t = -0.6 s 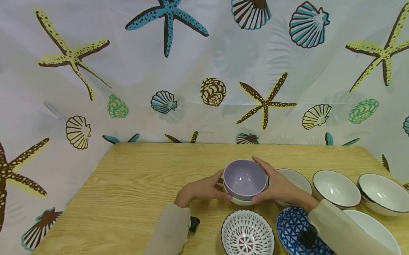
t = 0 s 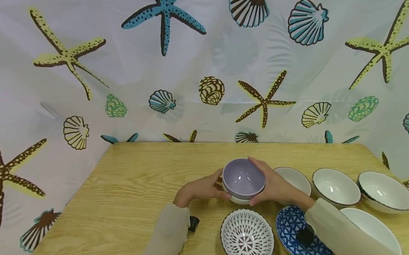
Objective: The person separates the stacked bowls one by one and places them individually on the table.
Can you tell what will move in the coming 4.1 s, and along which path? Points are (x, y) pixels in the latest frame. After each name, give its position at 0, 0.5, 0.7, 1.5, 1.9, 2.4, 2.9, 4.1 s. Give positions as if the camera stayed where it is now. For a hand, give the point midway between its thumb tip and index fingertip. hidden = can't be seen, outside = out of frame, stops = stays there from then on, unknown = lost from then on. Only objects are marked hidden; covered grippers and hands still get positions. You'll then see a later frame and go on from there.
purple bowl: (243, 178) (243, 179) (243, 180) (244, 179) (244, 178) (252, 173) (263, 171) (342, 183)
right hand: (233, 173) (232, 174) (232, 174) (231, 173) (234, 172) (242, 166) (252, 163) (325, 176)

